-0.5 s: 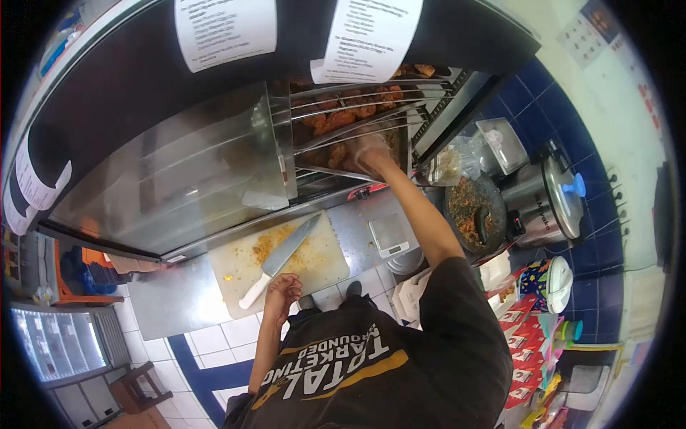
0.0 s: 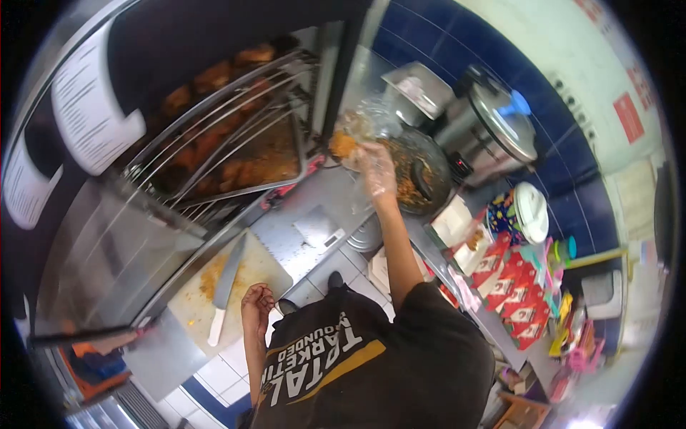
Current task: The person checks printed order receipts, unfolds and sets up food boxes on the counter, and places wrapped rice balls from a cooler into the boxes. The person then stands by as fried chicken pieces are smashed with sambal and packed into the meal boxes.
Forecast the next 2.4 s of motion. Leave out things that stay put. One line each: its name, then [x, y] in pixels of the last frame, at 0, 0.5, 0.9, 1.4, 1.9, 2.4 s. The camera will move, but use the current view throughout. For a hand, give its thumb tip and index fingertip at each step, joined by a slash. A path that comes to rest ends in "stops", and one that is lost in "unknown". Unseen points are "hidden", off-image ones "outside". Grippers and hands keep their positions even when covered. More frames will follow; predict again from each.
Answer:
fried chicken piece: [343, 145] [409, 166] stops
dark stone pestle: [420, 179] [421, 171] [441, 142] [422, 160] [420, 171] [433, 166]
left hand: [259, 288]/[264, 285] [293, 272]/[298, 272] [291, 273]/[296, 272] [289, 270]/[294, 270] [288, 264]/[294, 263] [294, 261]/[299, 261]
right hand: [355, 153]/[358, 147] [416, 180]/[424, 172] [441, 134]/[452, 126] [422, 152]/[427, 150] [414, 168]/[421, 160] [428, 160]/[435, 162]

